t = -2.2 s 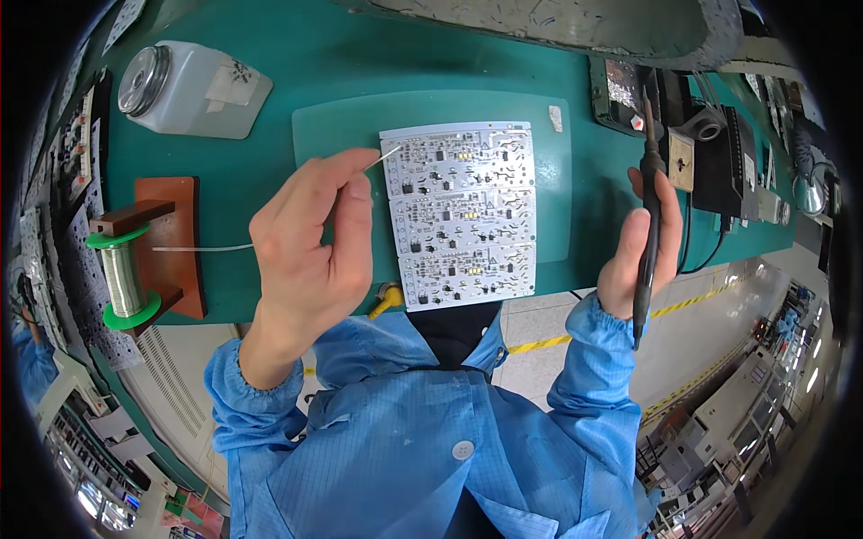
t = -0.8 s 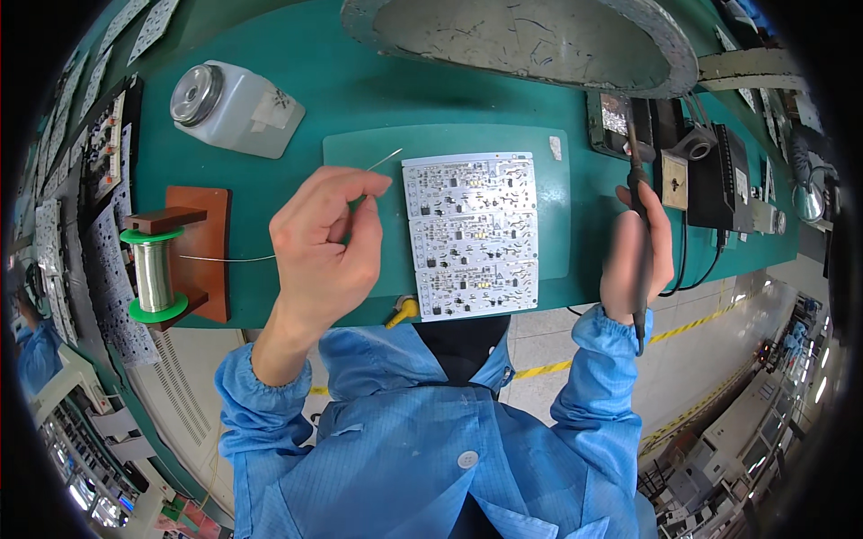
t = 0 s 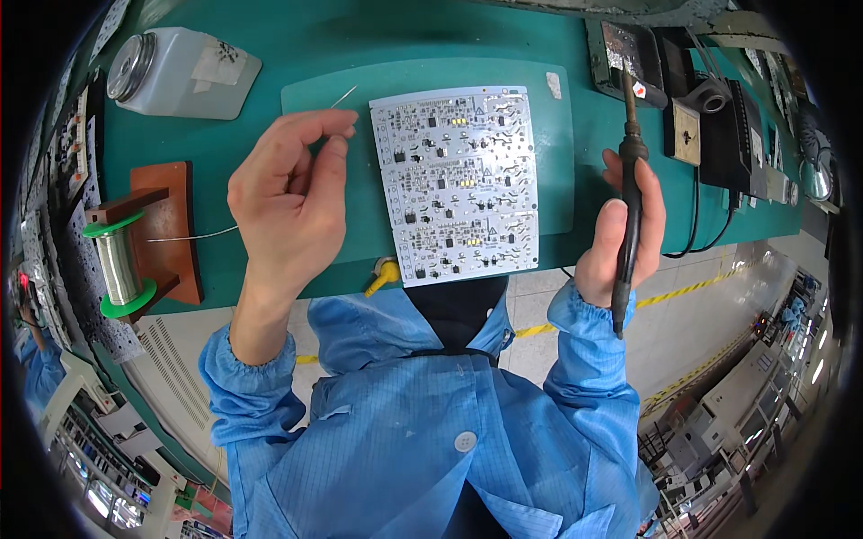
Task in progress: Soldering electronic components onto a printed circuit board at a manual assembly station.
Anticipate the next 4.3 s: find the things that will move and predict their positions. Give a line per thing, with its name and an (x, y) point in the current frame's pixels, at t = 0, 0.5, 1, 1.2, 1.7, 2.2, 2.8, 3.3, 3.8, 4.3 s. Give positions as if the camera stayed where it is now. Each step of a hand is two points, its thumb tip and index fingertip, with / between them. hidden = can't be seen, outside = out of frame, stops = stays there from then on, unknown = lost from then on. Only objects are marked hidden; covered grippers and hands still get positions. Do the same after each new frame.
black-handled soldering iron: (631, 195) (600, 234) (578, 247) (613, 258) (561, 322) (555, 323) (654, 238) (656, 174) (582, 242) (583, 244)
thin silver solder wire: (232, 229) (238, 224) (255, 209) (246, 214) (294, 235) (300, 236) (271, 232) (248, 218) (252, 182) (251, 179)
left hand: (335, 144)/(345, 120) (353, 121)/(361, 96) (375, 122)/(368, 91) (376, 181)/(381, 163) (429, 251)/(429, 246) (431, 248)/(431, 241) (396, 218)/(395, 211) (356, 156)/(371, 129) (373, 129)/(372, 92) (374, 129)/(371, 95)
right hand: (613, 202)/(639, 161) (548, 258)/(599, 221) (528, 269)/(574, 235) (584, 318)/(617, 252) (551, 342)/(560, 320) (543, 331)/(548, 320) (654, 259)/(664, 221) (647, 174)/(659, 137) (529, 266)/(575, 233) (524, 266)/(573, 235)

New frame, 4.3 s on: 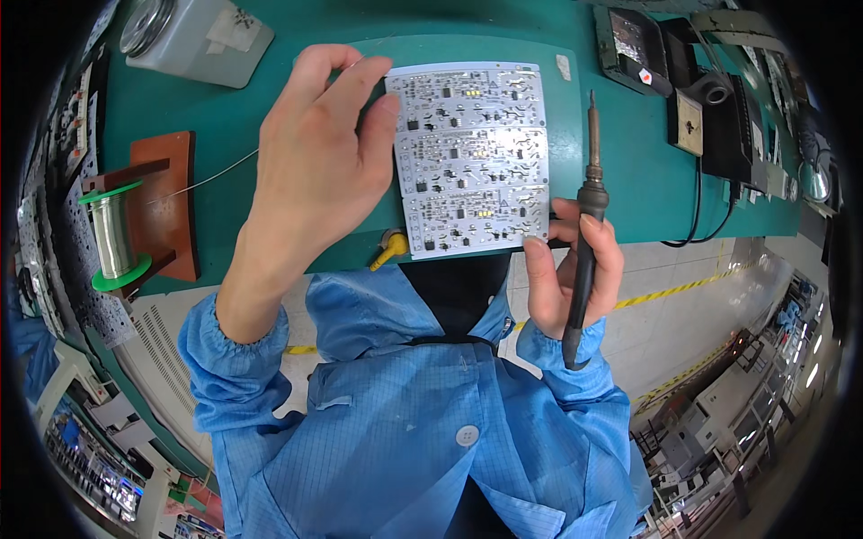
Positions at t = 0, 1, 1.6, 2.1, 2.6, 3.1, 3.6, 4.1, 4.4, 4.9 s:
white printed circuit board panel: (472, 159) (466, 157) (474, 120) (446, 111) (290, 331) hidden hidden hidden hidden hidden
black-handled soldering iron: (591, 222) (580, 221) (576, 201) (602, 200) (659, 189) (642, 187) (639, 183) (630, 179) stops
left hand: (383, 100)/(382, 67) (375, 104)/(376, 67) (457, 140)/(373, 32) (476, 216)/(423, 109) (307, 489)/(198, 309) unknown
right hand: (530, 245)/(582, 212) (522, 242)/(572, 217) (514, 231)/(568, 200) (551, 214)/(600, 182) (611, 189)/(661, 169) (599, 192)/(645, 171) (596, 188)/(642, 169) (587, 187)/(631, 165) stops

